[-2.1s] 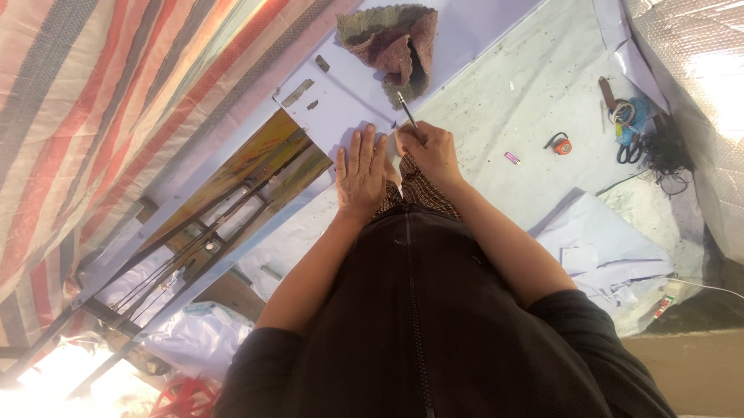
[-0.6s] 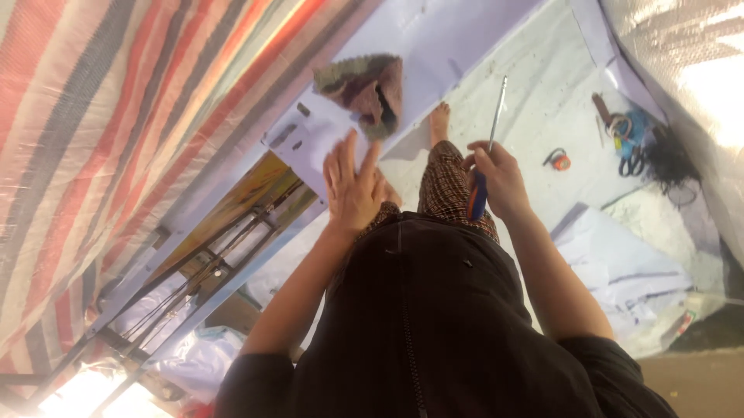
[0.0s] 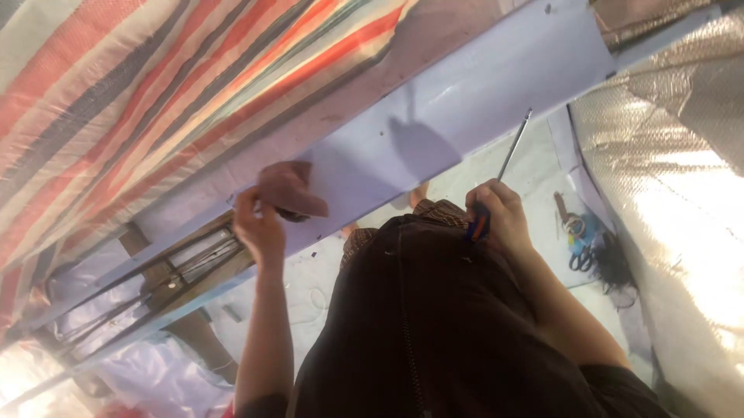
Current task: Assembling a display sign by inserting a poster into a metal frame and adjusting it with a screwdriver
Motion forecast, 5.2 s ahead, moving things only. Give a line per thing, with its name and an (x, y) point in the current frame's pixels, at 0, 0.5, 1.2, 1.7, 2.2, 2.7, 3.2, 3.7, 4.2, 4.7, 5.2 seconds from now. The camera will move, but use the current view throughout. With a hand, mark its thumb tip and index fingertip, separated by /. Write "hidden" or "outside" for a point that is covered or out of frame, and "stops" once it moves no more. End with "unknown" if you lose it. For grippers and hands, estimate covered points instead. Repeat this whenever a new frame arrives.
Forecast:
blue-handled screwdriver: (498, 183) (486, 147) (546, 175) (679, 95) outside outside outside outside outside outside outside
brown cloth rag: (291, 192) (331, 192) (323, 188) stops
left hand: (264, 206)/(265, 192) (300, 206)/(302, 193) (406, 154)/(400, 130) (499, 74)/(498, 30) (510, 54)/(515, 18) (467, 70)/(464, 53) (455, 66)/(452, 63) (452, 58)/(449, 57) (474, 41)/(475, 35) (500, 28)/(498, 25) (501, 23)/(498, 20)
right hand: (477, 187)/(472, 200) (475, 157)/(465, 147) (533, 188)/(529, 173) (664, 103)/(652, 105) outside (554, 5)/outside (555, 6)/outside outside outside outside outside

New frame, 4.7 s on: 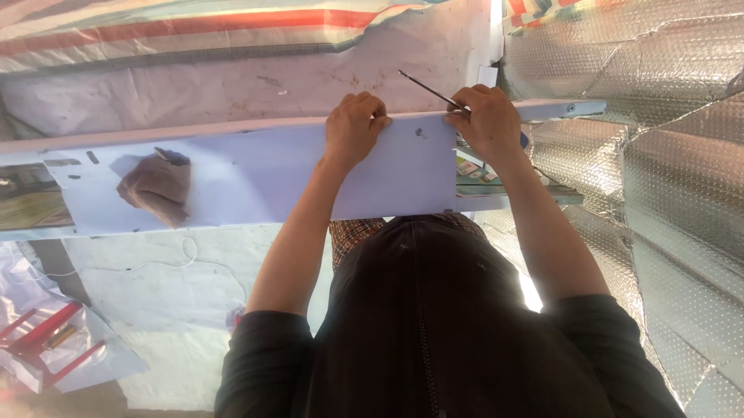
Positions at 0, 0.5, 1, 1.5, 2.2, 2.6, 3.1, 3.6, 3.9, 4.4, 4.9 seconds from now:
blue-handled screwdriver: (464, 109) (464, 107) (403, 114) (306, 129) (305, 117) (309, 111) (353, 108) (351, 105) (367, 108) (536, 146) (525, 182)
left hand: (383, 122)/(379, 119) (382, 120)/(378, 117) (237, 139)/(234, 139) (237, 139)/(232, 136) (241, 136)/(235, 132) (283, 129)/(274, 125) (284, 125)/(274, 129) (328, 141)/(328, 115) (346, 161)/(336, 119) (351, 156)/(335, 117) (432, 160)/(434, 114)
right hand: (451, 117)/(454, 109) (451, 111)/(455, 109) (401, 130)/(399, 112) (302, 140)/(301, 126) (300, 128)/(304, 126) (306, 122)/(307, 118) (341, 118)/(348, 120) (341, 120)/(349, 122) (361, 117)/(359, 115) (510, 143)/(513, 137) (505, 168)/(494, 162)

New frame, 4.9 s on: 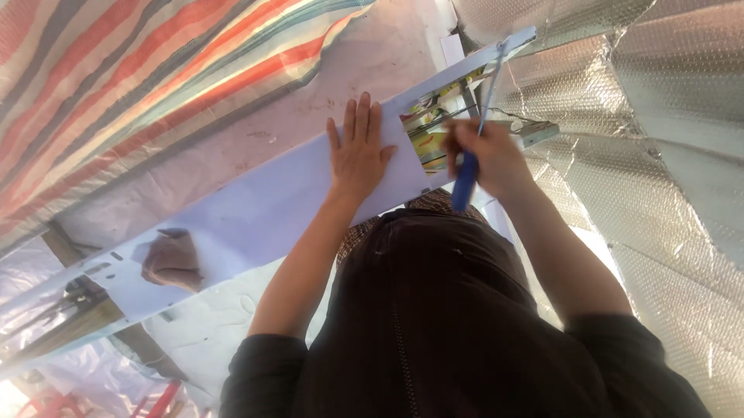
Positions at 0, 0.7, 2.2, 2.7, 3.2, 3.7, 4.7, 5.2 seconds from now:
blue-handled screwdriver: (479, 135) (472, 171) (367, 222) (369, 226) (353, 230) (308, 249) (339, 263) (336, 249)
left hand: (392, 148)/(375, 106) (392, 159)/(368, 115) (314, 233)/(332, 239) (326, 228)/(340, 240) (276, 268)/(242, 260) (279, 262)/(270, 245) (282, 252)/(297, 239) (282, 251)/(300, 242)
right hand: (453, 129)/(443, 128) (465, 177)/(450, 149) (357, 227)/(338, 225) (361, 221)/(347, 225) (345, 233)/(333, 229) (301, 256)/(285, 233) (326, 241)/(318, 233) (336, 234)/(316, 231)

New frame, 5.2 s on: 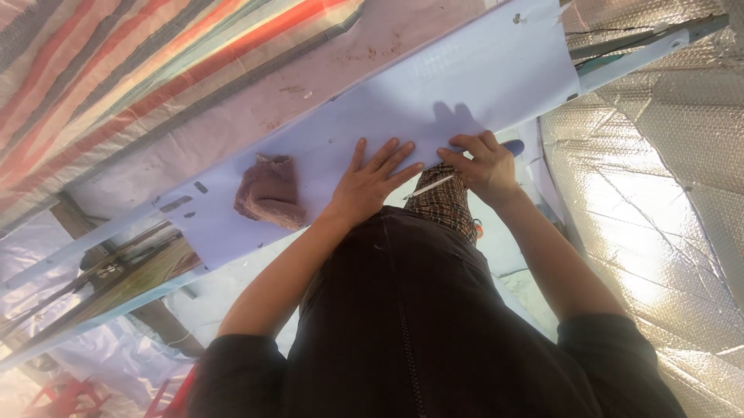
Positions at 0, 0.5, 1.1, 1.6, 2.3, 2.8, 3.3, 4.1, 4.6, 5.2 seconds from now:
blue-handled screwdriver: (463, 172) (483, 161) (544, 137) (586, 118) (584, 113) (497, 153) (499, 152) (444, 172) (409, 181) (408, 183)
left hand: (389, 182)/(421, 165) (406, 167)/(441, 152) (429, 177)/(460, 147) (485, 145)/(513, 125) (431, 183)/(440, 151) (436, 183)/(449, 154) (391, 196)/(388, 173) (385, 206)/(377, 184) (358, 215)/(355, 194) (340, 231)/(328, 211)
right hand: (461, 155)/(441, 151) (474, 141)/(461, 141) (534, 119)/(516, 123) (570, 103)/(561, 108) (569, 99)/(569, 108) (480, 148)/(461, 154) (479, 151)/(459, 152) (419, 178)/(397, 183) (390, 193)/(366, 197) (387, 198)/(366, 197)

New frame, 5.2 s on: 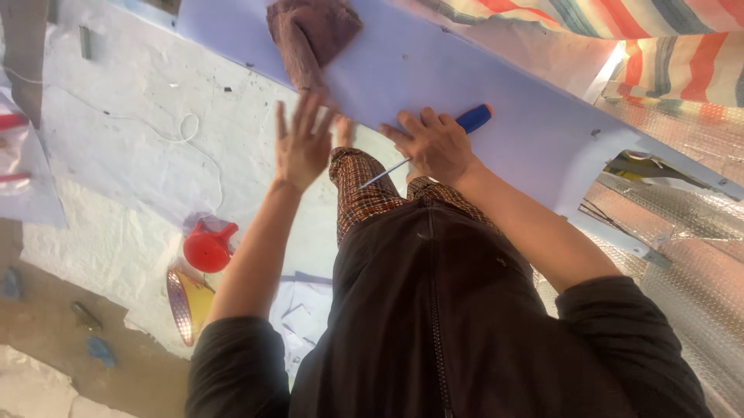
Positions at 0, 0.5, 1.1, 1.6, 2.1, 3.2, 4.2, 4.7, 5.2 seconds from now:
blue-handled screwdriver: (423, 151) (314, 73) (353, 128) (317, 110) (317, 117) (303, 108) (340, 143) (357, 145) (357, 155)
brown cloth rag: (312, 35) (309, 30) (449, 91) stops
left hand: (324, 132)/(338, 105) (282, 95)/(272, 66) (279, 87)/(306, 61) (273, 85)/(304, 79) (242, 89)/(269, 83) (268, 71)/(298, 67) (269, 68)/(298, 73) (297, 78)/(335, 84) (299, 86)/(334, 94)
right hand: (395, 145)/(385, 125) (294, 52)/(288, 27) (343, 97)/(361, 81) (306, 78)/(301, 68) (311, 92)/(303, 73) (296, 82)/(294, 70) (342, 125)/(346, 97) (368, 136)/(347, 101) (362, 136)/(354, 114)

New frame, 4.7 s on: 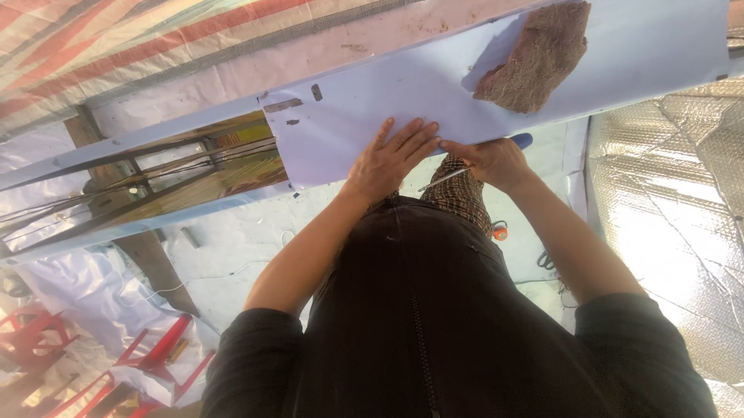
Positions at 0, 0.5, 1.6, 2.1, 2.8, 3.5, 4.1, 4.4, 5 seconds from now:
blue-handled screwdriver: (474, 165) (479, 173) (541, 161) (611, 146) (608, 146) (599, 142) (566, 149) (559, 150) (558, 149)
left hand: (397, 154)/(439, 136) (401, 158)/(442, 143) (399, 172)/(426, 153) (450, 162)/(472, 148) (525, 128)/(573, 107) (450, 154)/(453, 121) (448, 159)/(468, 125) (448, 165)/(467, 126) (461, 184)/(442, 165)
right hand: (473, 151)/(445, 139) (469, 155)/(455, 144) (543, 143)/(535, 122) (625, 132)/(598, 96) (608, 118)/(580, 110) (602, 123)/(579, 104) (581, 125)/(548, 109) (568, 131)/(539, 111) (569, 132)/(539, 110)

